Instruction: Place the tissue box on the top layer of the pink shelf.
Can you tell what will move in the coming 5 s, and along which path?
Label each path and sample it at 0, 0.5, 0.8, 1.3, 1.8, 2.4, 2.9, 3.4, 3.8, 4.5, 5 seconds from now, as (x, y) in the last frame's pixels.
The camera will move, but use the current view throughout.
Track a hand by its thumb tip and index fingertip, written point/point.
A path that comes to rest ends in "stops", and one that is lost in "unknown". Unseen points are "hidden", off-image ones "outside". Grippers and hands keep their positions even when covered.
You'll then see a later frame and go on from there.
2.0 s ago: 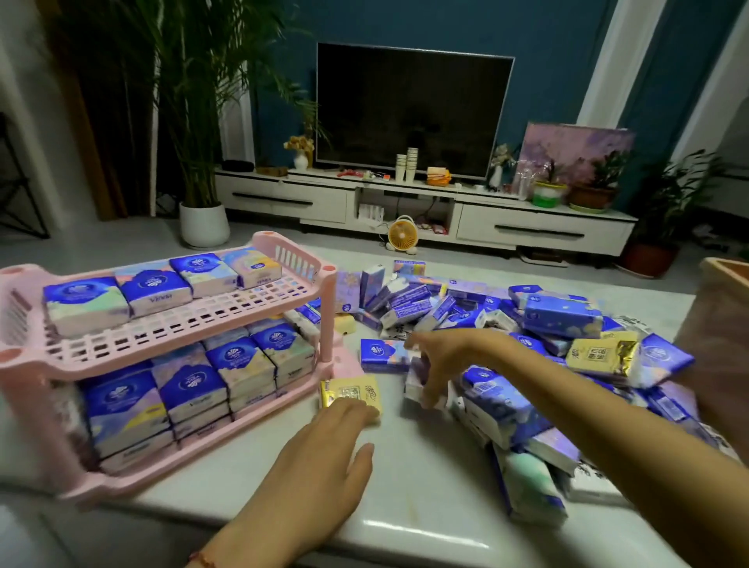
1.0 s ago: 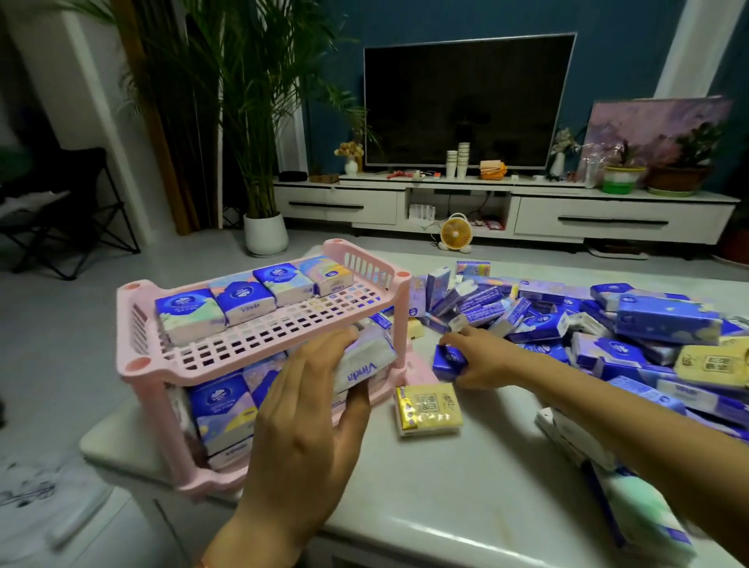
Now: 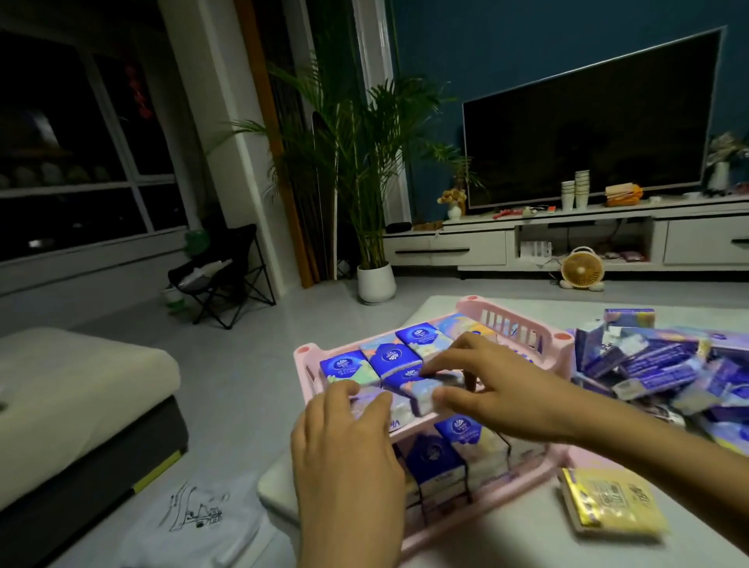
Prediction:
lavender floral tissue pack: (386, 408) (391, 407) (384, 406) (380, 398) (368, 404) stops
navy and sky-blue tissue pack: (419, 389) (414, 385) (415, 385) (412, 386) (407, 379) stops
light blue and coral tissue pack: hidden hidden hidden hidden hidden hidden hidden (610, 288) (503, 363) (491, 368) (471, 362)
dark blue logo tissue pack: hidden hidden hidden hidden hidden hidden hidden (676, 302) (553, 364) (524, 350) (513, 345)
left hand: (387, 412)/(402, 386) (389, 452)/(389, 418) (385, 439)/(388, 416) (385, 414)/(381, 419) (475, 430)/(472, 393) (640, 544)/(652, 522) (615, 541)/(630, 535) (574, 444)/(551, 373) (474, 397)/(480, 335) (490, 394)/(494, 387) (492, 391)/(484, 408)
right hand: (422, 385)/(410, 369) (431, 390)/(412, 378) (432, 390)/(413, 381) (430, 382)/(414, 373) (453, 425)/(439, 391) (718, 425)/(680, 349) (713, 421)/(703, 382) (631, 321)/(634, 278) (512, 390)/(513, 345) (516, 352)/(500, 331) (507, 338)/(513, 314)

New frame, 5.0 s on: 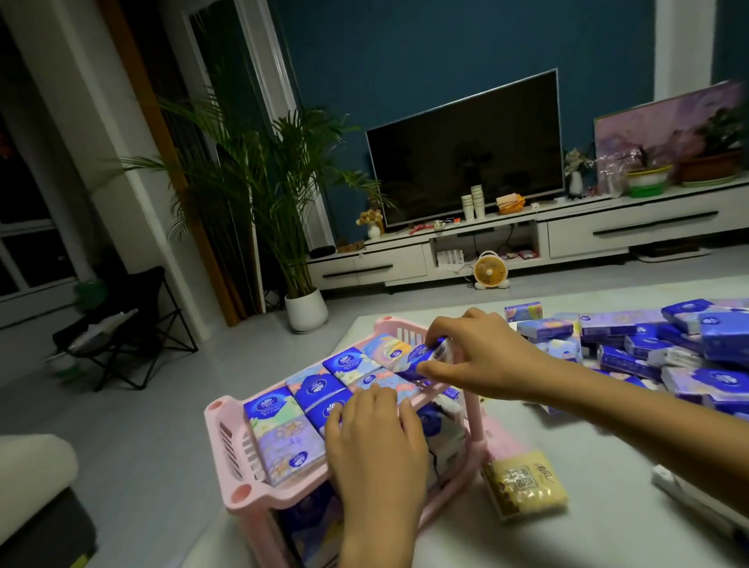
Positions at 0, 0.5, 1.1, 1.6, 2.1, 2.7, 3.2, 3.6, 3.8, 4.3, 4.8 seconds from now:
blue and yellow tissue pack: hidden hidden hidden hidden hidden (626, 409) (616, 404) (607, 408) (574, 405) (542, 491) (562, 526)
navy and lilac tissue pack: hidden hidden hidden hidden hidden (635, 458) (635, 458) (635, 458) (635, 458) (577, 449) (556, 430)
left hand: (407, 410)/(404, 426) (408, 411)/(399, 418) (389, 418)/(379, 413) (374, 421)/(346, 411) (449, 456)/(433, 404) (580, 500)/(574, 455) (576, 501)/(569, 462) (546, 483)/(560, 471) (520, 435)/(556, 453) (536, 509)/(554, 519) (593, 543)/(533, 438)
right hand: (413, 356)/(418, 331) (408, 373)/(426, 364) (407, 333)/(407, 330) (345, 384)/(348, 353) (400, 408)/(385, 375) (659, 410)/(622, 378) (628, 390)/(617, 371) (611, 426)/(622, 417) (572, 406)/(579, 401) (558, 428)/(538, 421) (569, 448)/(543, 411)

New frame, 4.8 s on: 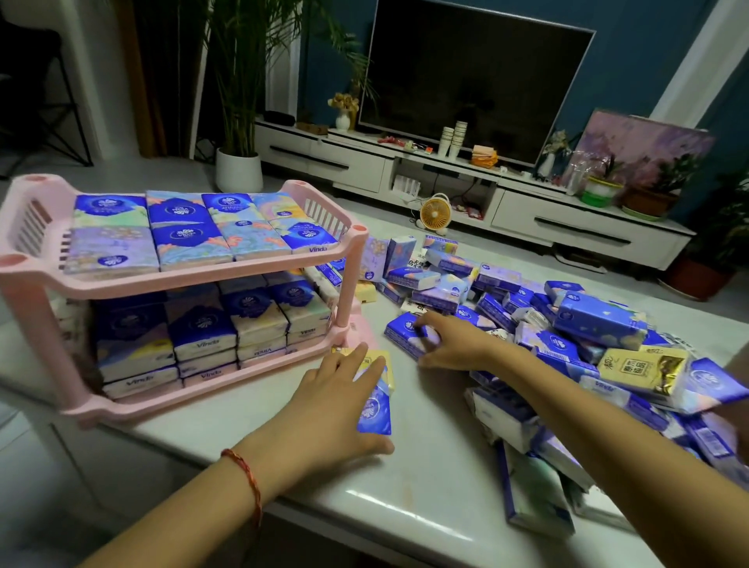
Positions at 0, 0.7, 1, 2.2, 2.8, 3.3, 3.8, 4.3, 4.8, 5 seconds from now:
blue and yellow tissue pack: (374, 404) (146, 117) (122, 197) (95, 188) stops
navy and lilac tissue pack: (410, 334) (284, 88) (179, 180) (174, 195) stops
blue patterned tissue pack: hidden hidden hidden hidden hidden (549, 303) (515, 324) (228, 108) (234, 173) (250, 193)
pale blue tissue pack: hidden hidden hidden hidden hidden (647, 405) (630, 399) (386, 163) (269, 184) (277, 180)
left hand: (394, 423)/(388, 335) (202, 160)/(152, 79) (142, 211)/(149, 188) (385, 249)/(381, 240) (514, 355)/(506, 338) (565, 345)/(536, 275) (544, 362)/(513, 285) (283, 175)/(218, 72) (271, 200)/(240, 170) (270, 209)/(246, 180)
right hand: (417, 359)/(412, 325) (285, 136)/(291, 104) (181, 208)/(193, 185) (539, 212)/(536, 212) (565, 368)/(564, 356) (558, 313)/(555, 318) (624, 390)/(611, 380) (368, 155)/(375, 163) (293, 172)/(290, 169) (290, 169)/(298, 179)

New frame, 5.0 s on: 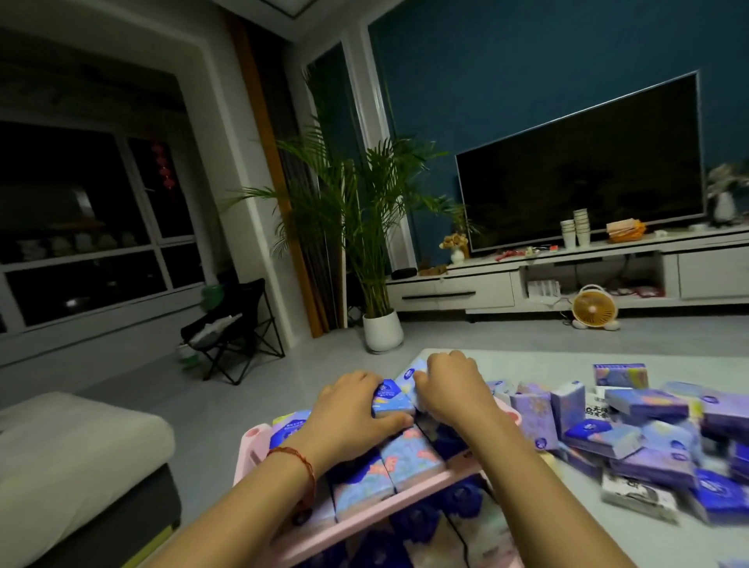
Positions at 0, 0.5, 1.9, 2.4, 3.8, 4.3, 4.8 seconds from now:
blue patterned tissue pack: (392, 398) (506, 381) stops
pale blue tissue pack: (412, 377) (408, 387) (560, 380) stops
blue Vinda tissue pack: outside outside outside outside (299, 501) (292, 496) (418, 455)
lavender floral tissue pack: hidden hidden outside outside (340, 484) (332, 480) (479, 446)
left hand: (413, 411)/(387, 384) (341, 421)/(324, 374) outside/(739, 516) outside (305, 522)/(310, 441) (317, 503)/(283, 433) (303, 408)/(255, 435)
right hand: (421, 364)/(430, 366) (387, 389)/(391, 358) outside outside (340, 493)/(350, 440) (347, 490)/(349, 436) (450, 383)/(463, 405)

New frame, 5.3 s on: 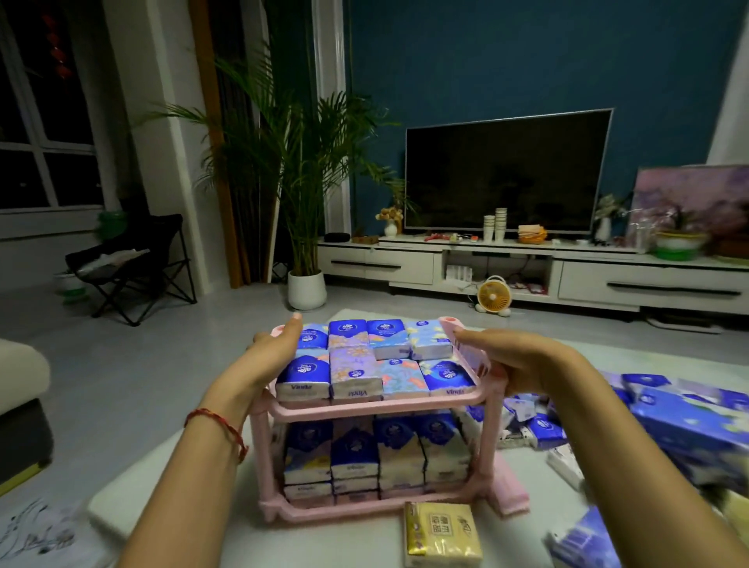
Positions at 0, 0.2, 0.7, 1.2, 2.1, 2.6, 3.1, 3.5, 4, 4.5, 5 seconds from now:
blue Vinda tissue pack: (304, 377) (304, 377) (329, 369) hidden hidden (324, 370) stops
lavender floral tissue pack: (356, 372) (356, 372) (372, 365) (379, 371) stops
navy and purple tissue pack: hidden hidden hidden (629, 480) (653, 489) (630, 325) (390, 251) (427, 286) (503, 315) (473, 359) (471, 363)
lavender floral tissue pack: hidden hidden hidden hidden (729, 567) (711, 403) (437, 351) (423, 365) (423, 365) (430, 367) (430, 366)
left hand: (300, 309)/(283, 338) (314, 304)/(305, 332) (336, 310)/(332, 326) (405, 246)/(392, 255) (645, 500)/(626, 466) (614, 316)/(566, 346) (398, 253)/(375, 278) (436, 297)/(411, 310) (518, 330)/(477, 306) (429, 375)/(415, 338) (427, 372)/(411, 342)
right hand: (447, 329)/(454, 353) (479, 328)/(501, 340) (367, 375)/(372, 345) (512, 294)/(508, 300) outside (687, 372)/(671, 373) (439, 331)/(449, 336) (457, 291)/(449, 314) (493, 314)/(494, 323) (464, 336)/(475, 323) (472, 376)/(460, 340)

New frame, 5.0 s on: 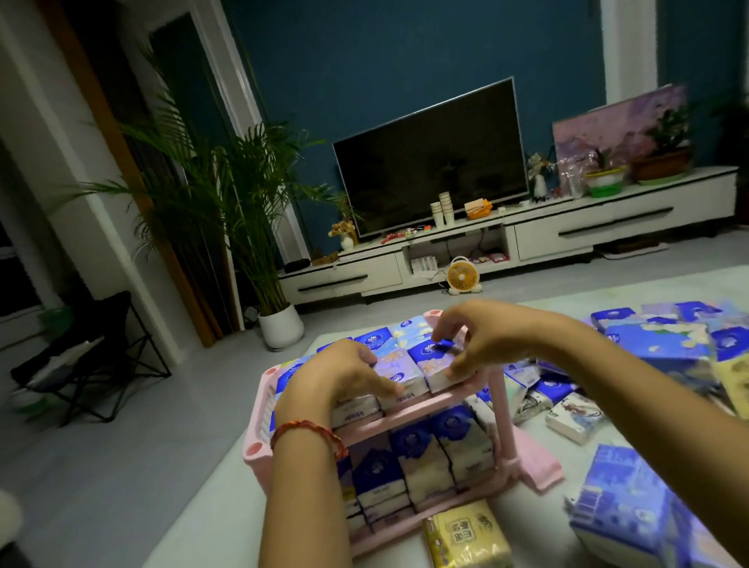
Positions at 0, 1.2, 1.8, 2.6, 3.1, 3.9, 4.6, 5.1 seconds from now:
large blue tissue pack: (661, 349) (661, 349) (661, 349) (656, 352) (640, 366) (610, 432) stops
light blue tissue pack with pink spots: hidden hidden hidden hidden hidden outside (590, 314) (444, 299)
left hand: (401, 383)/(380, 356) (310, 350)/(302, 348) (340, 360)/(312, 355) (634, 367)/(615, 388) (630, 356)/(620, 372) (680, 354)/(646, 327) (625, 345)/(571, 295) (474, 325)/(446, 302)
right hand: (444, 374)/(425, 340) (389, 333)/(403, 309) (370, 344)/(377, 336) (670, 332)/(665, 317) (743, 337)/(697, 349) outside (607, 305)/(612, 327) (597, 326)/(616, 316)

